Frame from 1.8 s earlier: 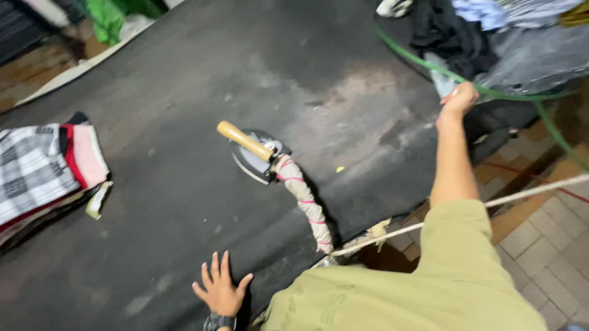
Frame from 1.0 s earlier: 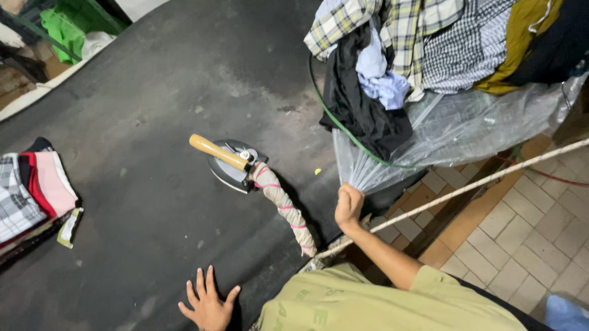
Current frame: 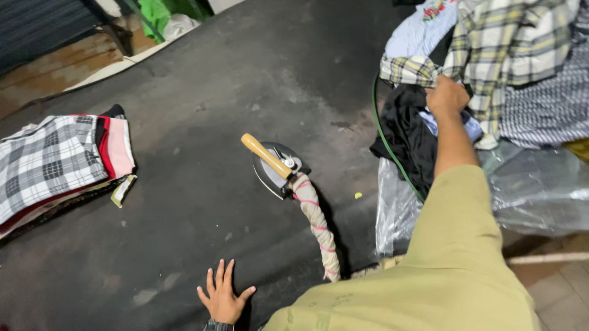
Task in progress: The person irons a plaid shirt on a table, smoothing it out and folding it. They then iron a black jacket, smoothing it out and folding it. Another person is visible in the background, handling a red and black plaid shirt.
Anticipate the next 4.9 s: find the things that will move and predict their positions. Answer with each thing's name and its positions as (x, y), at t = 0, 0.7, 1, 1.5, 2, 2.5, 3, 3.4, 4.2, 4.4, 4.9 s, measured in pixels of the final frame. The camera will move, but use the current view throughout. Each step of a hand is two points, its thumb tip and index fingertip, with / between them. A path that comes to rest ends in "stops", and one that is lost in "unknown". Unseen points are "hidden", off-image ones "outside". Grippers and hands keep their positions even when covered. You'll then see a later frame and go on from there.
white and yellow plaid shirt: (497, 51) outside outside outside outside hidden outside outside outside outside outside
left hand: (255, 288)/(231, 261) outside/(101, 299) outside outside (161, 299)/(149, 292) outside outside (158, 321)/(150, 312) (158, 299)/(161, 287) (141, 302)/(140, 289) (169, 301)/(179, 299)
right hand: (425, 85)/(438, 76) outside outside (295, 271)/(302, 261) (259, 274)/(263, 263) (309, 306)/(309, 277) (268, 188)/(269, 187) (234, 284)/(239, 269) (250, 228)/(232, 224) (239, 239)/(221, 236) (237, 268)/(239, 257)

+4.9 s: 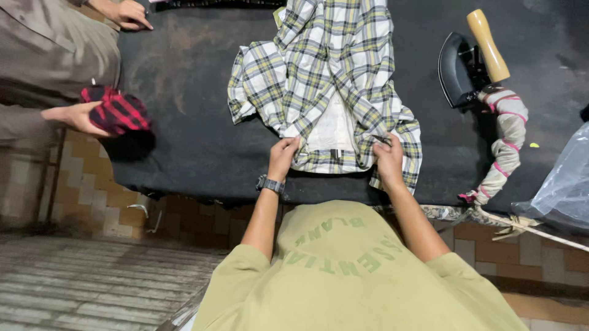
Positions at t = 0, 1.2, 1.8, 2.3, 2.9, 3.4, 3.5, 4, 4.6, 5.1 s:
left hand: (298, 135)/(301, 140) (328, 106)/(338, 95) (341, 111)/(338, 99) (311, 122)/(309, 118) (310, 121)/(308, 120) (310, 122)/(307, 121) (310, 122)/(307, 121) (300, 107)/(301, 104) (276, 118)/(275, 108) (273, 98)/(270, 92)
right hand: (374, 140)/(378, 132) (350, 152)/(364, 136) (357, 154)/(369, 142) (307, 154)/(312, 125) (325, 134)/(325, 130) (307, 153)/(312, 131) (309, 160)/(309, 147) (351, 166)/(347, 156) (381, 133)/(390, 116) (385, 119)/(385, 108)

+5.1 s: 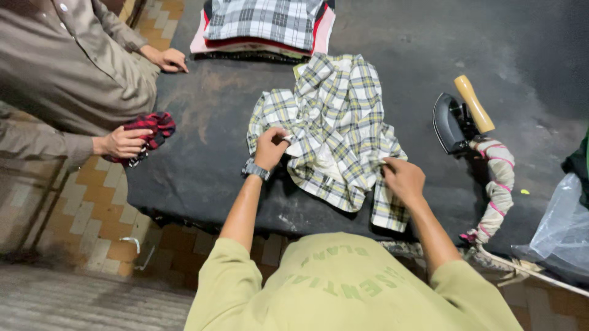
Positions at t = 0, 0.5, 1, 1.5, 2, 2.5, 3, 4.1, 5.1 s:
white and yellow plaid shirt: (333, 133) (367, 192) (356, 149) (347, 156) (349, 154) (349, 156) (349, 153) (348, 172) (349, 185)
iron with wooden handle: (458, 118) (458, 118) (458, 118) (458, 114) (479, 97) stops
left hand: (288, 139)/(286, 134) (232, 147)/(233, 140) (267, 70)/(261, 76) (266, 171)/(250, 165) (255, 145)/(248, 140) (284, 176)/(278, 177) (282, 191)/(280, 183) (324, 164)/(316, 148) (317, 182)/(312, 179)
right hand: (387, 164)/(388, 155) (535, 194)/(530, 173) (466, 115)/(477, 95) (454, 146)/(492, 130) (444, 182)/(474, 176) (440, 177)/(449, 182) (413, 204)/(407, 204) (352, 173)/(362, 160) (380, 191)/(386, 187)

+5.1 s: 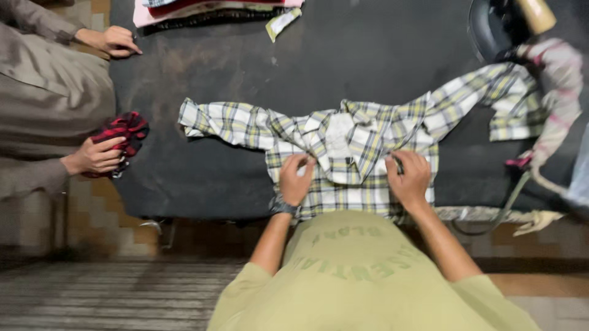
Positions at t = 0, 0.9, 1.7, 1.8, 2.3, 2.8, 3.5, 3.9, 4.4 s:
white and yellow plaid shirt: (350, 156) (352, 165) (352, 169) (351, 169) (357, 170) (356, 171) (347, 166) (347, 162) (345, 133)
left hand: (314, 159)/(309, 156) (320, 174)/(323, 169) (305, 156)/(291, 139) (319, 144)/(315, 128) (363, 114)/(366, 118) (352, 120)/(341, 130) (329, 209)/(323, 198) (307, 161)/(312, 148) (302, 73)/(296, 68)
right hand: (385, 157)/(392, 152) (396, 158)/(388, 164) (389, 177)/(405, 168) (382, 177)/(396, 170) (383, 189)/(385, 174) (377, 198)/(370, 186) (377, 204)/(373, 192) (400, 155)/(399, 142) (371, 63)/(369, 50)

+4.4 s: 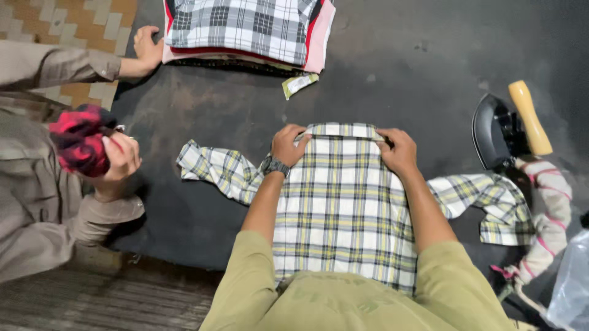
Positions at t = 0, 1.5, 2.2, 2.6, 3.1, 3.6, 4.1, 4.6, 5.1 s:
white and yellow plaid shirt: (342, 202) (347, 224) (341, 213) (339, 208) (336, 205) (336, 207) (338, 205) (342, 203) (347, 199)
left hand: (310, 136)/(305, 129) (273, 196)/(268, 192) (257, 192)/(272, 184) (270, 175)/(272, 176) (271, 180)/(254, 180) (261, 175)/(256, 177) (259, 172)/(247, 171) (294, 135)/(288, 133) (303, 126)/(307, 121)
right hand: (378, 141)/(378, 129) (585, 230)/(585, 231) (411, 192)/(401, 177) (400, 177)/(404, 174) (412, 180)/(416, 174) (412, 179)/(420, 173) (422, 173)/(423, 166) (392, 146)/(402, 141) (378, 132)/(381, 126)

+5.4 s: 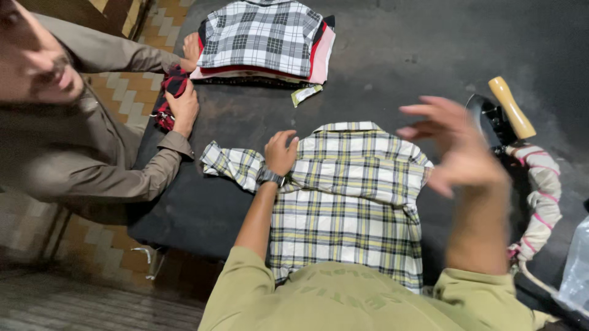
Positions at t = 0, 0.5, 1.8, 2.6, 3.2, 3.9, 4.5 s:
white and yellow plaid shirt: (348, 198) (347, 201) (348, 204) (345, 200) (347, 206) (356, 208) (355, 210)
iron with wooden handle: (497, 120) (497, 120) (497, 120) (490, 121) (373, 198) (416, 152) (362, 142)
left hand: (295, 139)/(294, 133) (279, 180)/(270, 174) (282, 177)/(277, 174) (286, 178)/(272, 163) (284, 181)/(276, 156) (312, 144)/(303, 137) (319, 143)/(314, 139)
right hand: (437, 191)/(438, 107) (436, 182)/(449, 168) (413, 176)/(417, 168) (497, 122)/(525, 111) (388, 196)/(369, 172) (423, 148)/(438, 150) (373, 138)/(372, 130)

